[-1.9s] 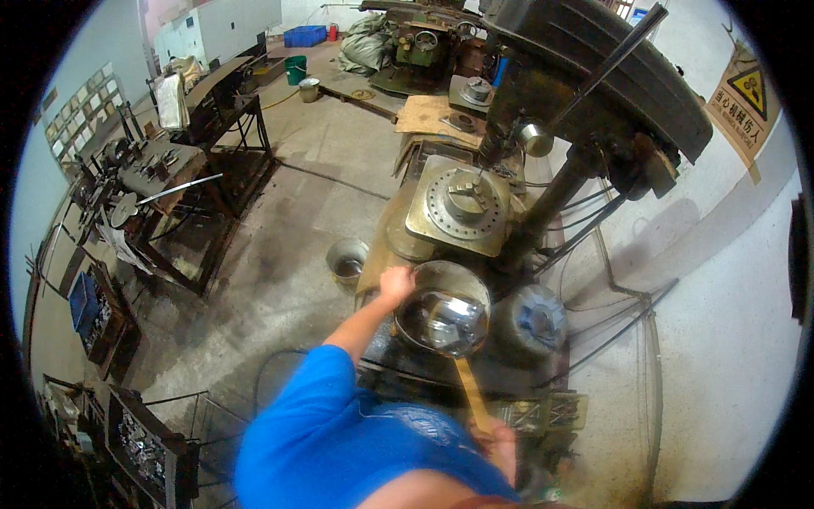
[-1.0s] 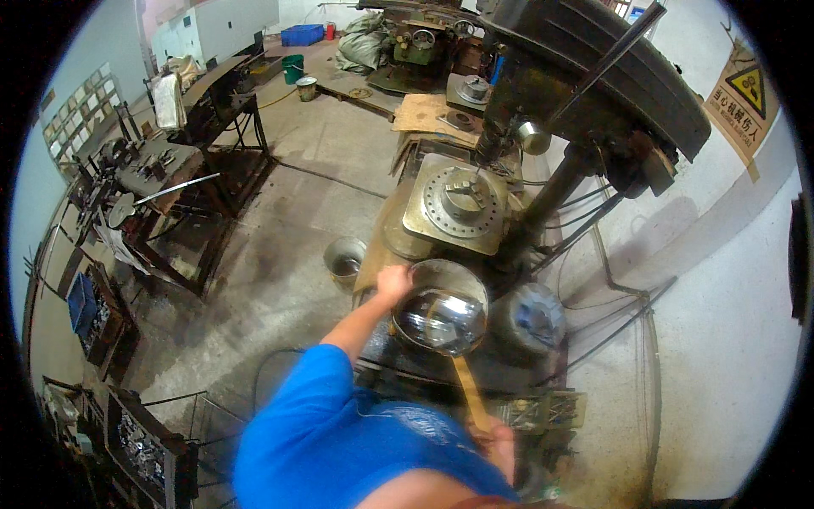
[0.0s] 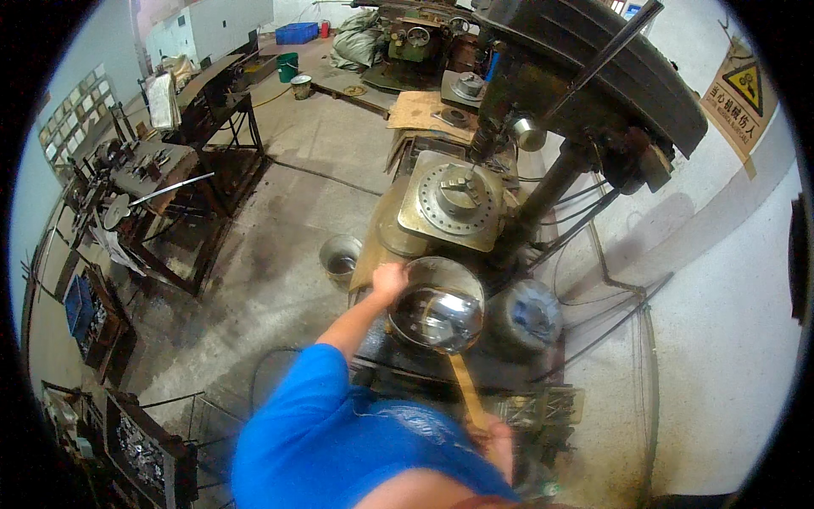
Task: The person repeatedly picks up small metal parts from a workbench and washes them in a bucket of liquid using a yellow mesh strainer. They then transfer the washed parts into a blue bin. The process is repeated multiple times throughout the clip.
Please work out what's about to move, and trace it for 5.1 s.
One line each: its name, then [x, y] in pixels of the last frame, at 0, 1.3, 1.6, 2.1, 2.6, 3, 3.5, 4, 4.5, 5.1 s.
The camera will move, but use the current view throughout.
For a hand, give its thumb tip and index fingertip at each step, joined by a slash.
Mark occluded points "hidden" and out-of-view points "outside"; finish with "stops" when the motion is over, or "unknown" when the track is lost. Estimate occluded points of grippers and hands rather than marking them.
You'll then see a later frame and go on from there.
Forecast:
yellow mesh strainer with wooden handle: [452, 338] [451, 336] [448, 334] [439, 333] [438, 319] [445, 322] [461, 310] [455, 312] [449, 323] [461, 311]
batch of shiny metal parts: [448, 316] [449, 319] [444, 318] [434, 316] [433, 300] [439, 302] [455, 290] [449, 291] [439, 304] [451, 290]
left hand: [409, 268]/[404, 269] [407, 268]/[399, 268] [411, 268]/[406, 266] [389, 284]/[394, 277] [474, 342]/[492, 360] [498, 366]/[510, 374] [527, 365]/[541, 374] [525, 363]/[538, 373] [518, 352]/[531, 360] [540, 346]/[553, 354]
right hand: [494, 425]/[467, 418] [481, 425]/[469, 415] [494, 416]/[472, 411] [499, 401]/[475, 393] [498, 401]/[469, 389] [506, 403]/[475, 393] [527, 412]/[495, 395] [526, 417]/[493, 400] [536, 393]/[500, 386] [552, 404]/[516, 391]

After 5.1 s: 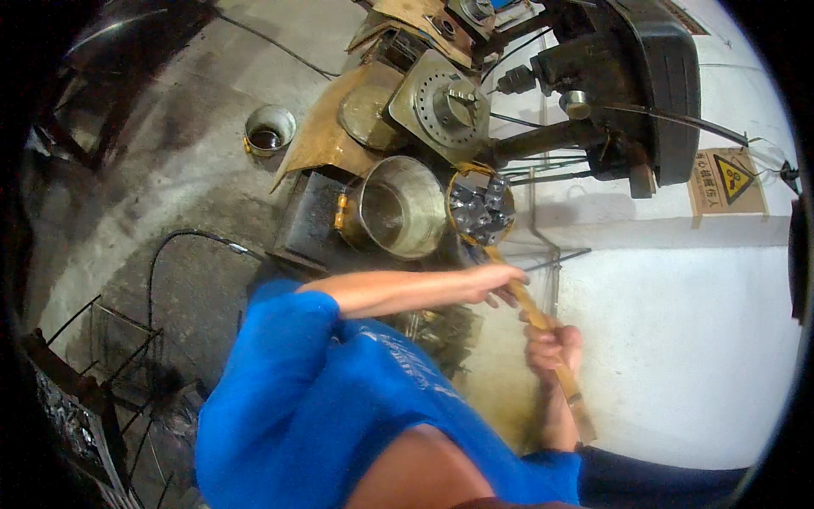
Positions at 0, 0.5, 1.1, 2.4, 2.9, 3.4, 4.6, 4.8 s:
yellow mesh strainer with wooden handle: [487, 229] [474, 218] [203, 175] hidden hidden hidden hidden hidden
batch of shiny metal parts: [482, 206] [469, 200] [139, 187] hidden hidden hidden hidden hidden
left hand: [524, 277]/[527, 286] [516, 267]/[514, 276] [293, 188]/[315, 192] unknown
right hand: [566, 330]/[531, 314] [563, 343]/[523, 321] [317, 256]/[268, 259] unknown

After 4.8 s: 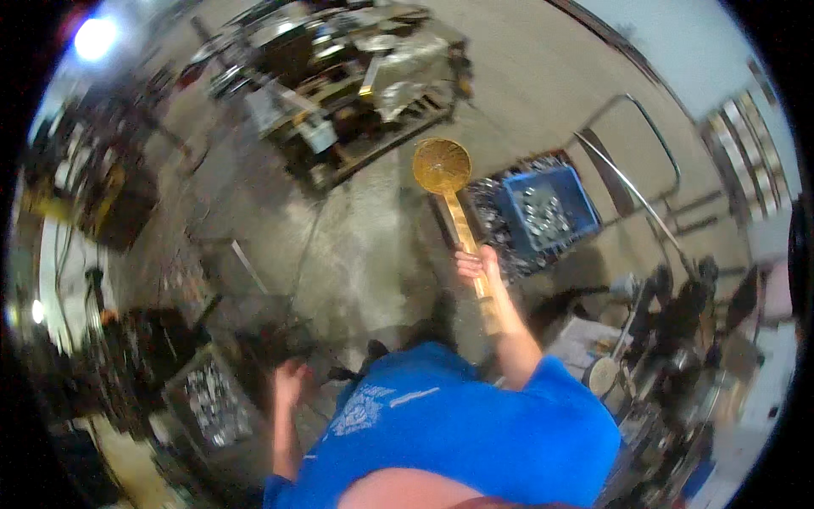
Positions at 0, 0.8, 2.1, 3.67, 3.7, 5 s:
yellow mesh strainer with wooden handle: [446, 183] [274, 241] [139, 341] [139, 386] [139, 390] [137, 439]
left hand: [303, 369]/[302, 364] outside/[330, 505] outside [118, 432]/[114, 426] [117, 428]/[114, 422] [118, 368]/[115, 362]
right hand: [475, 249]/[462, 248] [304, 282]/[312, 279] [163, 348]/[167, 353] [164, 419]/[167, 423] [164, 424]/[167, 427] [149, 486]/[150, 479]

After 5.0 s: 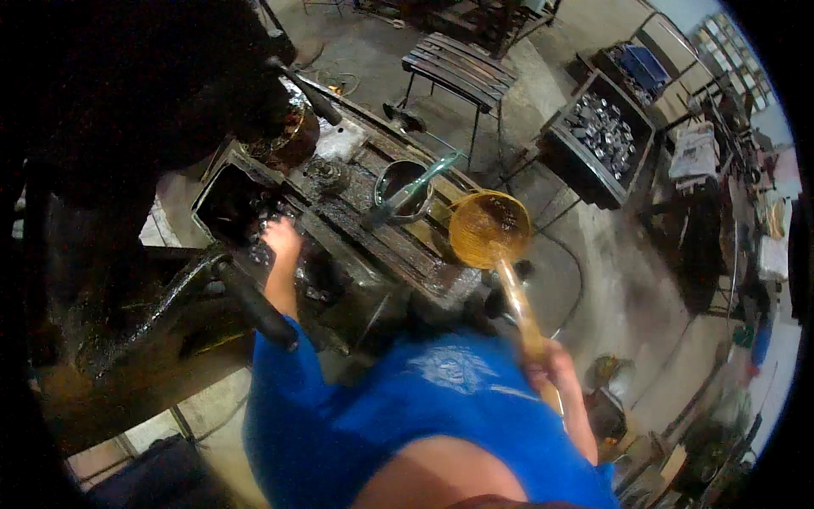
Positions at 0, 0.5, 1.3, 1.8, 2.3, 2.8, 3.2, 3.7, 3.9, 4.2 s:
yellow mesh strainer with wooden handle: [496, 248] [497, 241] [482, 259] [490, 248] [491, 249] [494, 251] [494, 257] stops
handful of small metal parts: [272, 225] [275, 229] [430, 264] [480, 226] [476, 226] [481, 229] [476, 238] hidden hidden hidden
handful of small metal parts: hidden hidden hidden hidden [305, 240] [294, 243] [413, 233] [480, 249] stops
left hand: [291, 233]/[283, 224] [294, 236]/[283, 225] [436, 273]/[421, 250] [309, 240]/[299, 231] [314, 239]/[309, 237] [307, 240]/[297, 236] [407, 249]/[402, 222] [331, 228]/[325, 218] [305, 258]/[299, 243] [307, 268]/[302, 240]
right hand: [543, 362]/[529, 350] [545, 358]/[530, 344] [564, 348]/[531, 336] [561, 345]/[535, 333] [555, 351]/[531, 339] [557, 349]/[534, 340] [561, 351]/[538, 340] [564, 349]/[539, 339] [562, 348]/[537, 341] [560, 355]/[536, 345]

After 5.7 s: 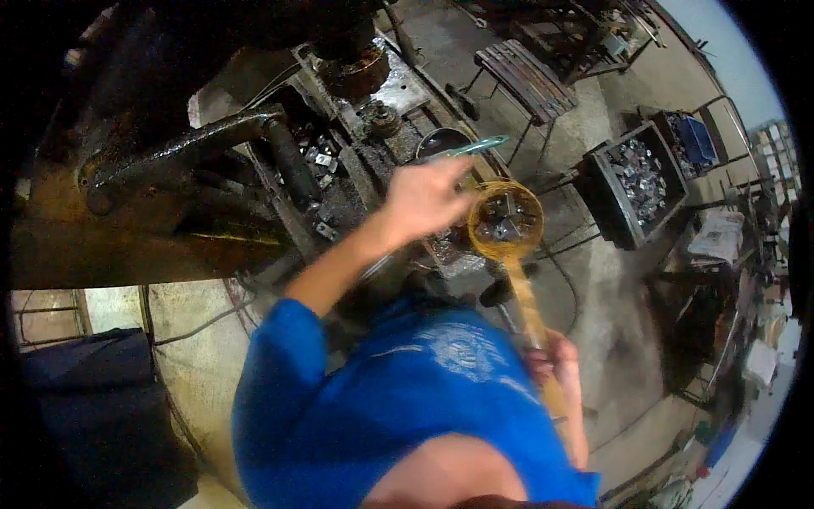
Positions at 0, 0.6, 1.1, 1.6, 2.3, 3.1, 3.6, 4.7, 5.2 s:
handful of small metal parts: hidden [331, 205] [336, 218] [330, 225] [330, 193] [495, 220] hidden hidden hidden
handful of small metal parts: hidden hidden hidden hidden hidden hidden hidden [349, 221] [473, 227]
left hand: [465, 196]/[460, 164] [328, 223]/[331, 213] [327, 235]/[330, 225] [315, 243]/[322, 238] [335, 206]/[322, 194] [393, 188]/[391, 168] [335, 249]/[341, 236] [356, 225]/[353, 219] [474, 240]/[475, 216]

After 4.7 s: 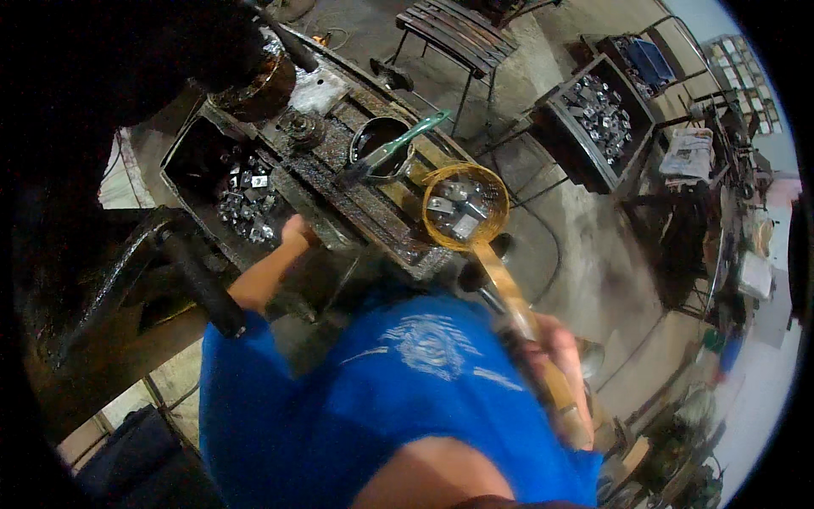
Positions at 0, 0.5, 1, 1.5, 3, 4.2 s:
handful of small metal parts: [305, 229] [433, 229] [465, 214] hidden hidden hidden
handful of small metal parts: hidden hidden hidden hidden [258, 214] [322, 256]
left hand: [313, 231]/[308, 225] [437, 243]/[433, 215] [410, 201]/[402, 177] [313, 266]/[313, 257] [277, 232]/[272, 219] [343, 257]/[336, 236]

